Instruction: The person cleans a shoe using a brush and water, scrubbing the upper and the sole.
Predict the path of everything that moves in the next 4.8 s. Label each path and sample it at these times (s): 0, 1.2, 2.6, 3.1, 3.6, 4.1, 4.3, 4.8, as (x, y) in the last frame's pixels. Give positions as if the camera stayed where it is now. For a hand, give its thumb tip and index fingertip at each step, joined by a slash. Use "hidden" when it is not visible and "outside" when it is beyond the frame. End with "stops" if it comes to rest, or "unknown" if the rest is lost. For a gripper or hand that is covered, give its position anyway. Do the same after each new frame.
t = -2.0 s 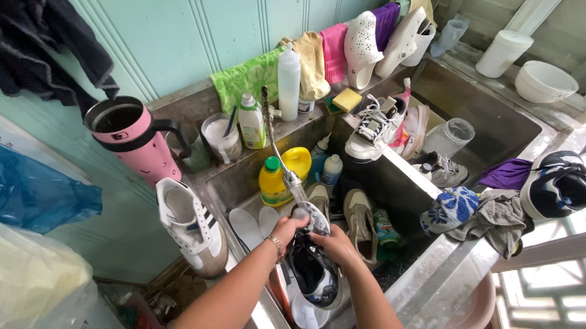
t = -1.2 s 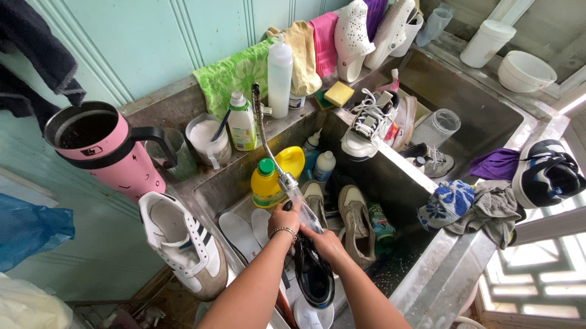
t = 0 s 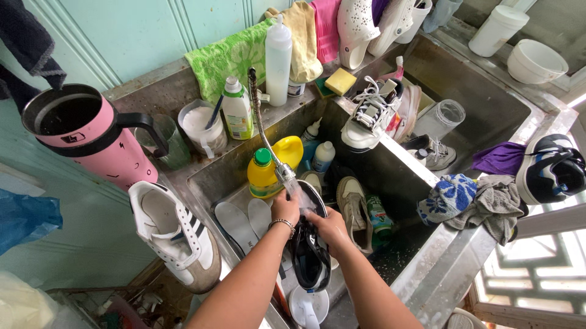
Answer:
black and white sneaker with blue heel: (309, 239) (308, 221) (325, 208) (307, 222) (300, 222) (316, 206) (315, 208) (310, 223)
left hand: (300, 190)/(291, 188) (294, 198)/(291, 208) (314, 194)/(308, 212) (285, 229)/(302, 230) (271, 239)/(292, 248) (285, 226)/(289, 225) (281, 219)/(287, 224) (294, 228)/(304, 229)
right hand: (308, 212)/(308, 215) (308, 202)/(316, 188) (327, 190)/(346, 201) (313, 200)/(309, 204) (308, 201)/(313, 198) (323, 191)/(330, 188) (324, 191)/(331, 191) (316, 198)/(305, 207)

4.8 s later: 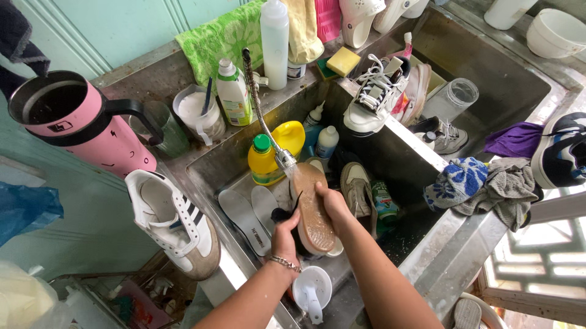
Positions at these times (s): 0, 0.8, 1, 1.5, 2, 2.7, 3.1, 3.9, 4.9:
black and white sneaker with blue heel: (310, 208) (317, 225) (317, 215) (303, 227) (283, 221) (304, 215) (308, 222) (310, 208) (326, 189)
black and white sneaker with blue heel: (560, 151) (560, 151) (584, 140) outside (333, 239) (325, 248) (319, 256) stops
left hand: (294, 214)/(305, 215) (320, 225)/(302, 224) (320, 210)/(302, 215) (308, 210)/(291, 216) (284, 210)/(275, 218) (322, 248)/(322, 244) (295, 223)/(283, 209) (297, 209)/(293, 203) (299, 196)/(299, 193)
right hand: (316, 183)/(306, 192) (520, 166)/(541, 168) (544, 159)/outside (561, 185)/outside (358, 281)/(360, 263) (325, 212)/(323, 228) (308, 216)/(307, 217) (303, 211)/(309, 206) (320, 191)/(333, 191)

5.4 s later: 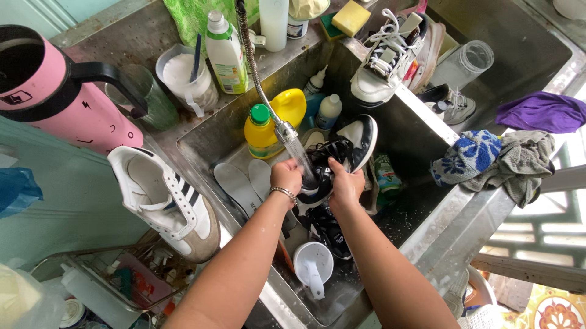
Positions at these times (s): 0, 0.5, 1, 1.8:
black and white sneaker with blue heel: (335, 158) (353, 153) (355, 142) (340, 213)
left hand: (302, 167)/(303, 160) (308, 171)/(309, 160) (317, 166)/(322, 159) (318, 151)/(333, 142)
right hand: (331, 158)/(340, 159) (346, 155)/(360, 155) (342, 151)/(361, 149) (340, 238)/(353, 206)

